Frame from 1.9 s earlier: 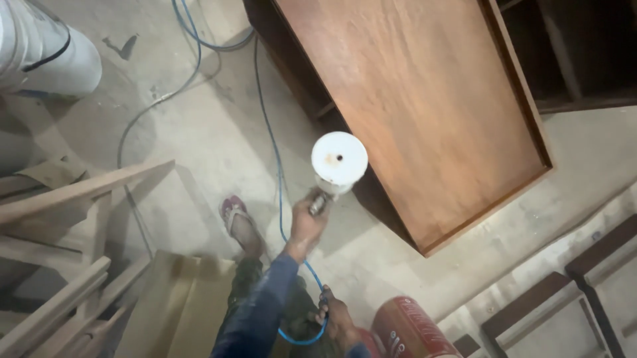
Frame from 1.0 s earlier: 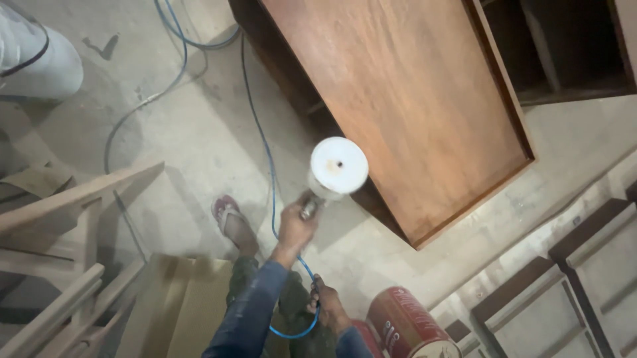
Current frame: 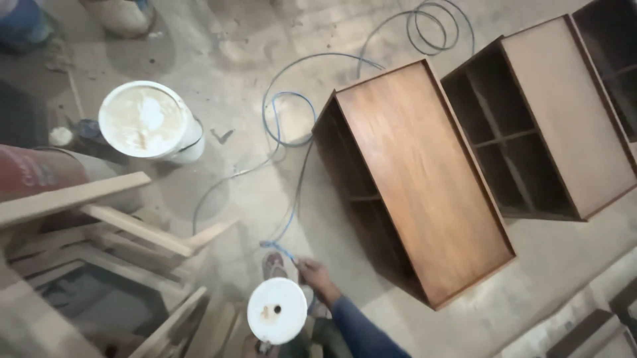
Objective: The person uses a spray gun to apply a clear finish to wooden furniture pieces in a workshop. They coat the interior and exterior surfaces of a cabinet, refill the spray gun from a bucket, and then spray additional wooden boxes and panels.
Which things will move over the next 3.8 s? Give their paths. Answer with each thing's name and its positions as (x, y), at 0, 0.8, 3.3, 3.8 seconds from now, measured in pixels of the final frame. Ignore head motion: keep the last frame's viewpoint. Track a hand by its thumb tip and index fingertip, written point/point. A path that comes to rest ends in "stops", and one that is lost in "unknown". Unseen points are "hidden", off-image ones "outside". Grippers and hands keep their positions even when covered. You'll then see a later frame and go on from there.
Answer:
spray gun with white cup: (271, 333) (218, 223) hidden outside
white spray cup lid: (277, 310) (222, 200) hidden outside
blue air hose: (283, 251) (273, 142) outside hidden
left hand: (282, 337)/(277, 321) (229, 232)/(215, 215) unknown
right hand: (294, 258)/(291, 261) (268, 198)/(264, 201) outside outside

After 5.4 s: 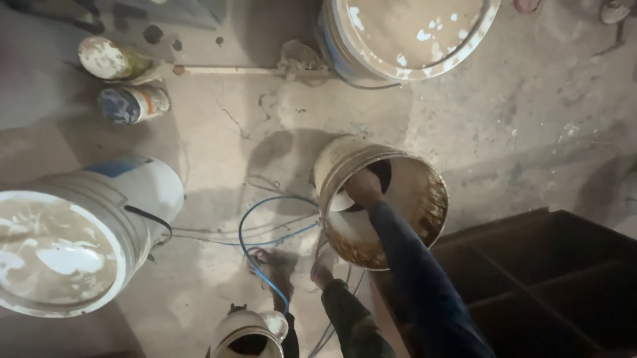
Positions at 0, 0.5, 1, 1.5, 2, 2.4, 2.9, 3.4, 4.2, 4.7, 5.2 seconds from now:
spray gun with white cup: hidden hidden (266, 344) outside (344, 356) outside outside (376, 354) outside (309, 341) outside
blue air hose: hidden hidden (256, 250) (255, 286) (263, 310) (261, 322) (257, 317) (256, 309) (240, 313) (239, 290) (264, 327)
stained scooping mug: hidden (373, 178) (363, 190) (381, 243) outside outside outside outside outside (393, 234) (358, 217)
right hand: (348, 181)/(348, 178) (367, 186)/(374, 186) (357, 195)/(366, 198) (414, 258)/(409, 257) outside outside outside outside outside (432, 251)/(428, 245) (365, 259)/(370, 231)

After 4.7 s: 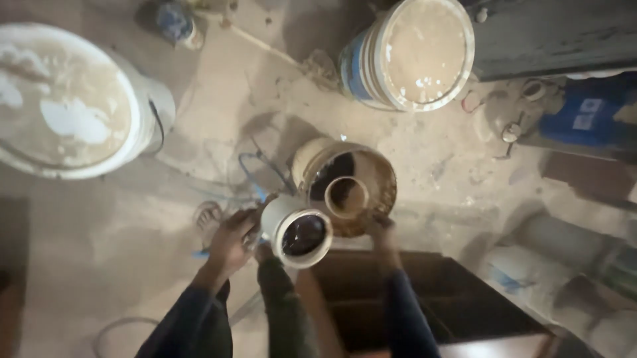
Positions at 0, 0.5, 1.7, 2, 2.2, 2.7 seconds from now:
spray gun with white cup: (284, 227) (240, 238) outside outside outside hidden
blue air hose: (249, 177) (260, 204) outside outside outside outside
stained scooping mug: (346, 197) (322, 184) hidden hidden hidden hidden
left hand: (257, 234)/(267, 208) (232, 245)/(228, 220) outside outside outside unknown
right hand: (367, 215)/(364, 213) (315, 218)/(325, 199) unknown

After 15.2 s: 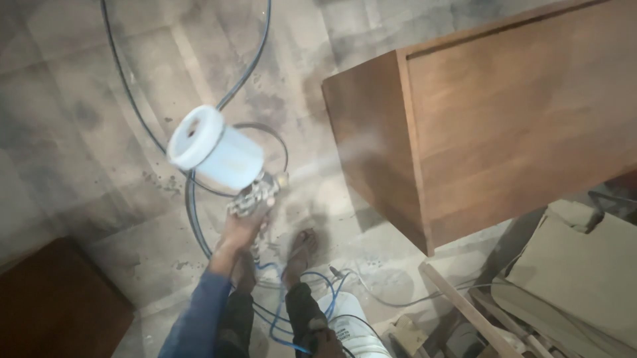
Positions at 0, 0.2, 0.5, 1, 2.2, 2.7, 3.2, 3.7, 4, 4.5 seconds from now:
spray gun with white cup: (242, 174) (257, 158) (251, 189) (263, 170) (265, 223) (278, 193) (264, 259) (283, 208) (267, 284) (281, 210)
white spray cup lid: (194, 136) (228, 121) (205, 150) (237, 134) (223, 187) (255, 163) (218, 227) (263, 176) (211, 257) (261, 183)
blue air hose: hidden (282, 313) (286, 323) (281, 323) (292, 354) (294, 356) outside outside outside outside
left hand: (270, 204)/(266, 201) (280, 180)/(276, 185) (277, 215)/(272, 214) (282, 196)/(278, 200) (289, 256)/(284, 266) (296, 214)/(291, 207) (294, 284)/(295, 284) (300, 228)/(292, 221) (294, 313)/(294, 310) (300, 228)/(297, 230)

